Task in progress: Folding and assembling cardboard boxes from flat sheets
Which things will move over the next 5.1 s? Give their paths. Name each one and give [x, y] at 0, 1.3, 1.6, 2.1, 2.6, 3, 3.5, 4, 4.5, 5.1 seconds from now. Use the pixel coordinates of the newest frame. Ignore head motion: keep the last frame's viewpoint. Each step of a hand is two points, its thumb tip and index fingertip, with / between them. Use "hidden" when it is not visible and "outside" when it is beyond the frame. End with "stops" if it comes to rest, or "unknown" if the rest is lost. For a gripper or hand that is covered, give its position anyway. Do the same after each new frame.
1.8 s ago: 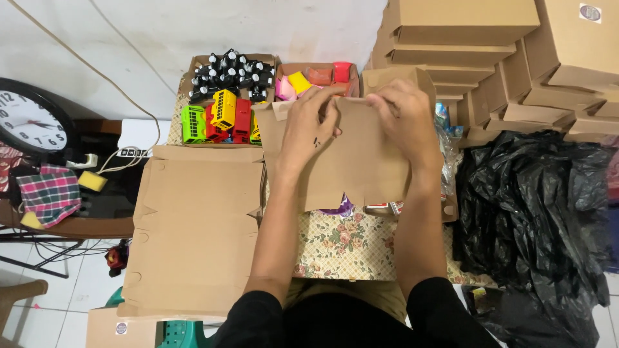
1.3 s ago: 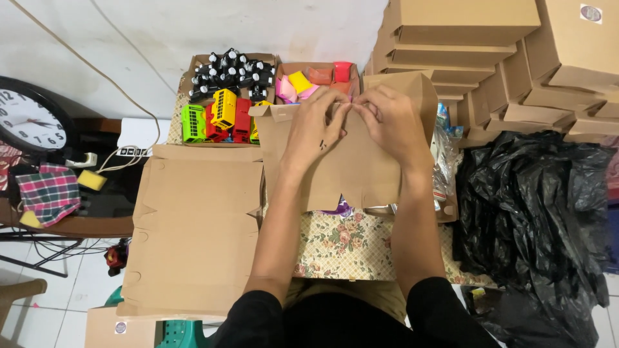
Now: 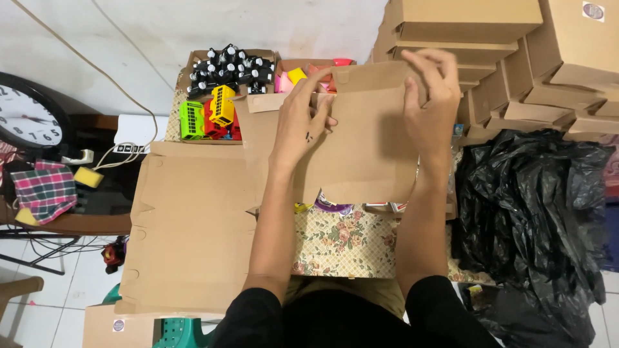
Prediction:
brown cardboard box blank: [339, 143] [324, 155] [317, 154] [304, 152] [296, 154] [294, 153] [295, 153] [280, 143] [298, 134] [357, 142]
left hand: [330, 101]/[333, 71] [351, 110]/[356, 104] [349, 103]/[356, 101] [349, 103]/[346, 100] [358, 104]/[363, 99] [357, 101]/[365, 93] [367, 102]/[368, 100] [332, 78]/[336, 75] [204, 115]/[200, 109] [235, 132]/[230, 118]
right hand: [410, 83]/[402, 53] [372, 106]/[374, 91] [371, 100]/[374, 92] [387, 103]/[391, 73] [395, 112]/[375, 99] [382, 96]/[377, 79] [378, 97]/[377, 94] [368, 153]/[368, 127] [346, 143]/[341, 118] [441, 111]/[453, 99]

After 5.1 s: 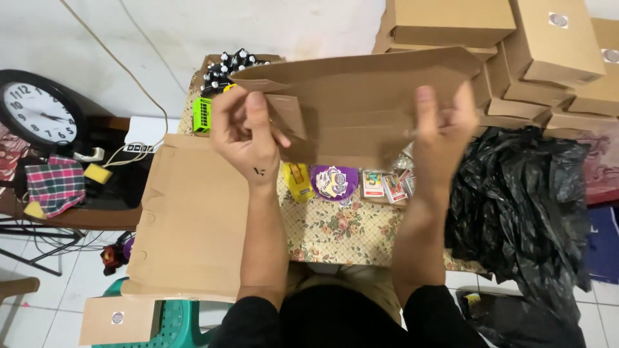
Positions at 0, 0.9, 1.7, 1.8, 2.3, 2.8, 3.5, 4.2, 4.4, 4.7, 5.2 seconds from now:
brown cardboard box blank: [353, 111] [320, 161] [371, 158] [376, 160] [377, 152] [366, 153] [371, 156] [369, 148] [367, 148] [367, 153] [363, 172]
left hand: [250, 99]/[245, 88] [280, 101]/[292, 98] [280, 113]/[293, 115] [302, 115]/[305, 111] [312, 110]/[312, 105] [311, 110]/[307, 112] [307, 113]/[307, 111] [322, 121]/[330, 115] [330, 127]/[339, 117] [329, 134]/[340, 121] [341, 139]/[348, 133]
right hand: [423, 87]/[433, 77] [342, 101]/[353, 74] [379, 115]/[400, 100] [390, 116]/[407, 102] [343, 116]/[348, 84] [326, 126]/[334, 124] [337, 121]/[336, 118] [342, 119]/[339, 113] [342, 119]/[339, 116] [342, 121]/[349, 100] [373, 138]/[377, 131]

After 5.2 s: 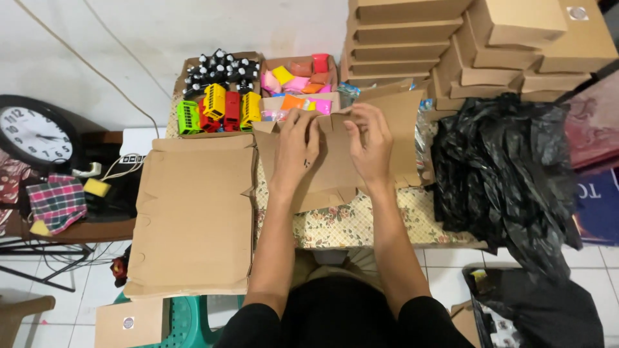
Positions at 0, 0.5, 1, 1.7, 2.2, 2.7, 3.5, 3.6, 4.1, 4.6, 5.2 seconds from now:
brown cardboard box blank: [340, 153] [348, 160] [341, 172] [342, 167] [338, 171] [332, 173] [329, 179] stops
left hand: [315, 122]/[321, 116] [337, 124]/[346, 119] [334, 130]/[341, 128] [339, 123]/[342, 128] [338, 128]/[339, 128] [329, 130]/[332, 125] [342, 133]/[343, 134] [344, 135]/[348, 133] [349, 133]/[353, 135] [358, 132]/[367, 134] [364, 132]/[369, 131]
right hand: [346, 118]/[349, 111] [355, 121]/[357, 112] [343, 124]/[346, 127] [354, 125]/[361, 120] [340, 124]/[345, 126] [341, 127]/[343, 121] [351, 135]/[355, 130] [351, 133]/[355, 134] [358, 134]/[355, 132] [364, 129]/[370, 127] [374, 128]/[416, 99]

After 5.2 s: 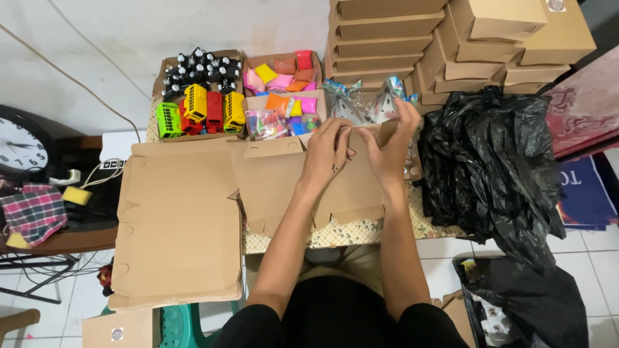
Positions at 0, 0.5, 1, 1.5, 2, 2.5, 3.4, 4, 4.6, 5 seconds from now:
brown cardboard box blank: [317, 181] [312, 181] [314, 180] [316, 181] [315, 182] [314, 178] [335, 167] [334, 185] [337, 179] [322, 173]
left hand: [348, 130]/[353, 129] [356, 132]/[359, 129] [361, 130]/[367, 128] [375, 130]/[377, 128] [377, 129]/[379, 129] [369, 121]/[372, 112] [302, 118]/[304, 102] [275, 127]/[288, 111] [324, 116]/[321, 99] [384, 125]/[384, 93]
right hand: [358, 125]/[398, 95] [368, 128]/[388, 103] [379, 124]/[374, 124] [385, 129]/[390, 122] [383, 128]/[389, 118] [371, 143]/[375, 134] [386, 111]/[387, 101] [369, 118]/[388, 85] [380, 118]/[382, 111] [387, 121]/[386, 114]

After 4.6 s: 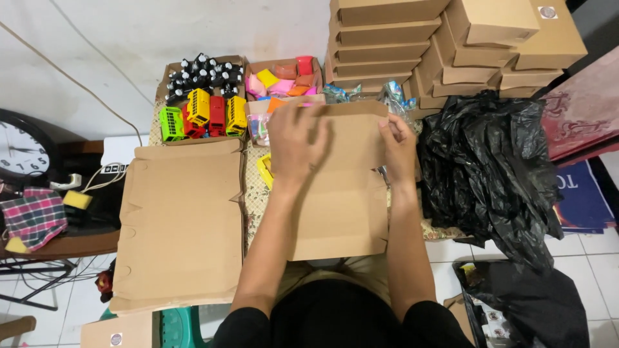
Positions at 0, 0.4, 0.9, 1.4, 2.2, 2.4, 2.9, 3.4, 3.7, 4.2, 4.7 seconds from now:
brown cardboard box blank: [339, 182] [324, 176] [317, 181] [316, 179] [310, 181] stops
left hand: [328, 119]/[325, 102] [385, 128]/[385, 97] [368, 127]/[374, 113] [362, 125]/[357, 117] [358, 134]/[355, 127] [358, 131]/[356, 127] [354, 132]/[354, 131] [356, 133]/[356, 129] [355, 137]/[359, 130] stops
right hand: [380, 122]/[382, 115] [387, 125]/[386, 119] [383, 128]/[381, 126] [380, 130]/[378, 132] [366, 134]/[367, 134] [361, 135]/[361, 133] [361, 135]/[363, 132] [358, 134]/[362, 134] [358, 134]/[364, 135] [359, 138]/[365, 136] [363, 138]/[367, 135]

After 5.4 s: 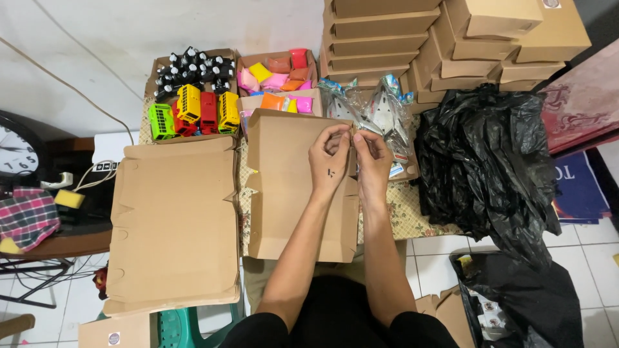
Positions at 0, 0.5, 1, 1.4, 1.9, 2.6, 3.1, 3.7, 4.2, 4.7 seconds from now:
brown cardboard box blank: [303, 186] [302, 185] [301, 183] [300, 183] [300, 184] [353, 177] [343, 181] [360, 186] stops
left hand: [346, 137]/[348, 128] [346, 135]/[345, 128] [358, 139]/[352, 133] [358, 137]/[355, 140] [361, 136]/[354, 146] [285, 129]/[282, 118] [288, 125]/[291, 108] [310, 134]/[296, 111] [305, 129]/[299, 120] [315, 130]/[310, 125]
right hand: [354, 137]/[358, 133] [356, 137]/[357, 132] [357, 139]/[360, 134] [358, 138]/[365, 131] [368, 137]/[366, 128] [404, 118]/[400, 102] [375, 120]/[376, 98] [313, 124]/[312, 116] [321, 130]/[336, 121] [324, 130]/[328, 125]

